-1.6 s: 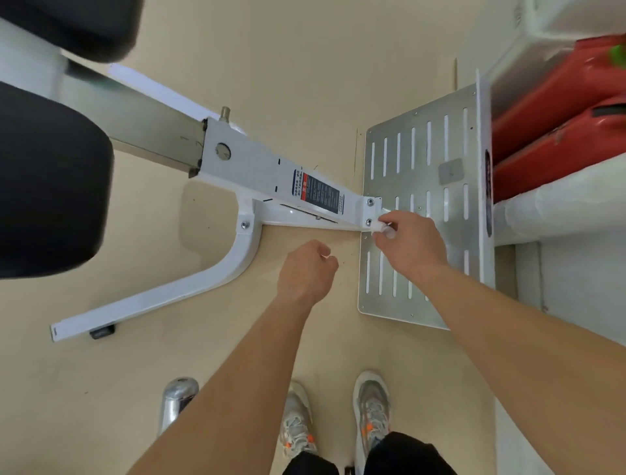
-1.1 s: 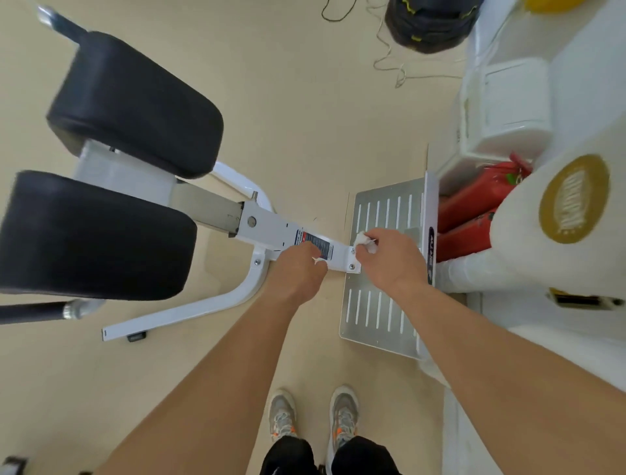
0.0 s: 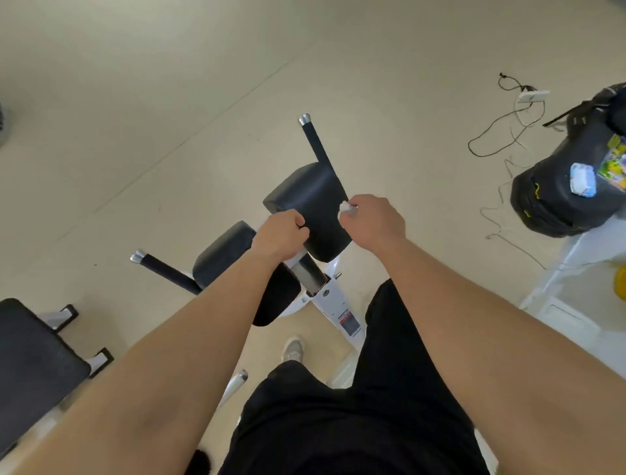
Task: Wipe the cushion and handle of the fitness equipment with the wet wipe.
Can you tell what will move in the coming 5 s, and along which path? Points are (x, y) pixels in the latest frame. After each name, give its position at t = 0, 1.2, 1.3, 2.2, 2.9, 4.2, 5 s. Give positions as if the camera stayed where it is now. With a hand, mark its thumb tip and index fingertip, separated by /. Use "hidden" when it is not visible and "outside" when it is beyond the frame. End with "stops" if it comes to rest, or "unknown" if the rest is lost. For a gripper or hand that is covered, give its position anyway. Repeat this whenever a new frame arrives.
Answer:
crumpled white wet wipe: (346, 208) (321, 284) (328, 288) (428, 243) (370, 263) hidden hidden
left hand: (303, 226)/(301, 228) (344, 317)/(339, 322) (354, 325)/(349, 327) (454, 262)/(445, 266) (385, 278)/(380, 281) (371, 310)/(368, 313) (373, 307)/(370, 310)
right hand: (351, 211)/(350, 215) (322, 281)/(313, 287) (331, 284)/(321, 291) (418, 244)/(420, 237) (369, 263)/(373, 267) (354, 303)/(348, 317) (336, 296)/(326, 306)

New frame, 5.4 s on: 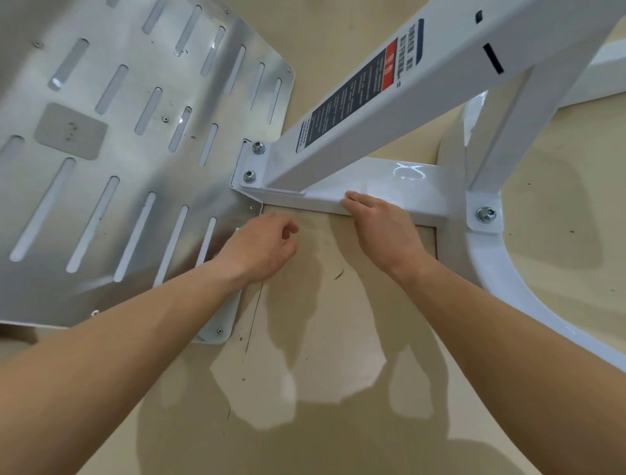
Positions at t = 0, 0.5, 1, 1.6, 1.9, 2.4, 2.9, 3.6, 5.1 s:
crumpled white wet wipe: hidden (297, 220) (261, 195) (269, 201) (276, 203) (267, 199) (320, 209) (303, 206) (429, 223)
left hand: (294, 238)/(296, 228) (291, 213)/(286, 217) (255, 191)/(255, 194) (259, 192)/(256, 194) (268, 196)/(270, 196) (257, 193)/(257, 192) (311, 202)/(309, 203) (294, 203)/(286, 203) (426, 229)/(424, 222)
right hand: (368, 218)/(343, 198) (315, 226)/(306, 215) (321, 232)/(312, 223) (329, 233)/(319, 224) (348, 230)/(337, 223) (349, 231)/(339, 226) (368, 232)/(357, 223) (307, 204)/(306, 211) (417, 243)/(417, 224)

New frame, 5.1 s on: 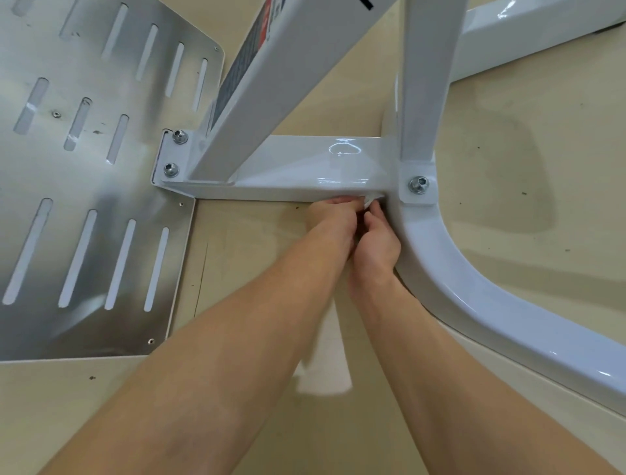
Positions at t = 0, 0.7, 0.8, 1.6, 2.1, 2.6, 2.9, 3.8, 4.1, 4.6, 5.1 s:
crumpled white wet wipe: (371, 201) (242, 196) (221, 194) (236, 163) (288, 95) (238, 142) (211, 171) (261, 120) (306, 58) outside outside
left hand: (369, 208)/(366, 200) (244, 196)/(236, 193) (223, 196)/(216, 192) (238, 160)/(227, 157) (282, 96)/(275, 94) (232, 141)/(227, 140) (206, 170)/(201, 170) (252, 119)/(247, 121) (292, 63)/(291, 63) outside outside
right hand: (360, 223)/(361, 203) (256, 215)/(231, 203) (232, 221)/(206, 201) (250, 188)/(222, 163) (294, 101)/(287, 100) (242, 148)/(241, 146) (214, 174)/(213, 170) (271, 132)/(263, 121) (320, 77)/(308, 62) outside (447, 14)/outside

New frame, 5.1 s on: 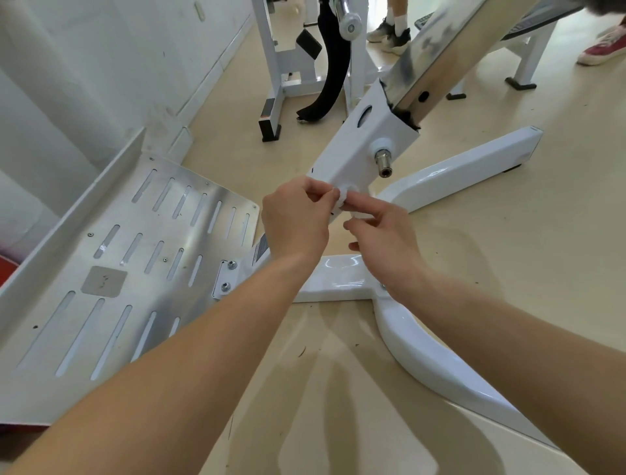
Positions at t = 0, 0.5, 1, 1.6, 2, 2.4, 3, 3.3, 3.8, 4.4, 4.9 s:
crumpled white wet wipe: (341, 196) (357, 178) (367, 172) (383, 141) (369, 133) (388, 126) (417, 100) (483, 22) (464, 39) (354, 118) (391, 107)
left hand: (335, 189)/(334, 192) (353, 182)/(352, 169) (363, 168)/(360, 169) (382, 129)/(385, 120) (341, 122)/(351, 116) (343, 133)/(352, 126) (342, 133)/(349, 127) (350, 137)/(360, 129) (337, 140)/(346, 133) (360, 118)/(370, 92) (382, 113)/(378, 114)
right hand: (356, 224)/(337, 190) (363, 198)/(360, 166) (387, 224)/(375, 185) (404, 136)/(393, 115) (398, 130)/(389, 124) (412, 124)/(403, 121) (447, 144)/(432, 98) (464, 110)/(504, 20) (456, 132)/(481, 37) (390, 151)/(369, 114) (416, 153)/(394, 113)

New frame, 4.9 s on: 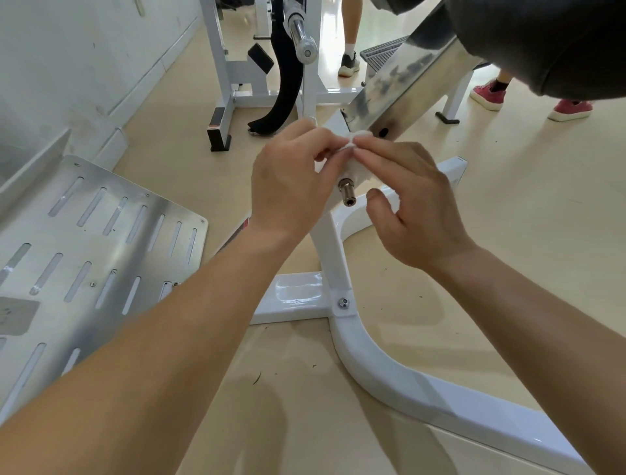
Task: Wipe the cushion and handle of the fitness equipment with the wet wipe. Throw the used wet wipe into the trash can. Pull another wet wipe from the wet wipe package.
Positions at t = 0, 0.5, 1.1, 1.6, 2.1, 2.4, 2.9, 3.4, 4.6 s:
crumpled white wet wipe: (356, 140) (242, 192) hidden hidden hidden hidden hidden hidden hidden
left hand: (348, 144)/(343, 145) (240, 190)/(246, 189) unknown
right hand: (379, 185)/(359, 145) (249, 200)/(224, 186) unknown

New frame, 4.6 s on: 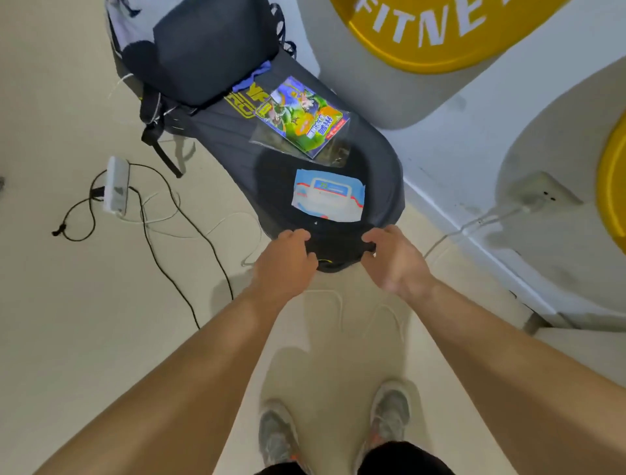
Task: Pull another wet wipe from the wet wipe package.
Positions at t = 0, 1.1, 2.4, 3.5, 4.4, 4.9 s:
blue and white wet wipe package with flip lid: (329, 195) (331, 209) (332, 210) (328, 212) stops
left hand: (310, 250)/(305, 232) (330, 197)/(327, 192) (321, 199)/(319, 190) (326, 209)/(324, 198) (315, 196)/(316, 197) (321, 190)/(325, 188)
right hand: (369, 250)/(364, 236) (341, 212)/(349, 193) (340, 199)/(334, 196) (345, 195)/(341, 196) (355, 187)/(350, 188) (338, 192)/(339, 165)

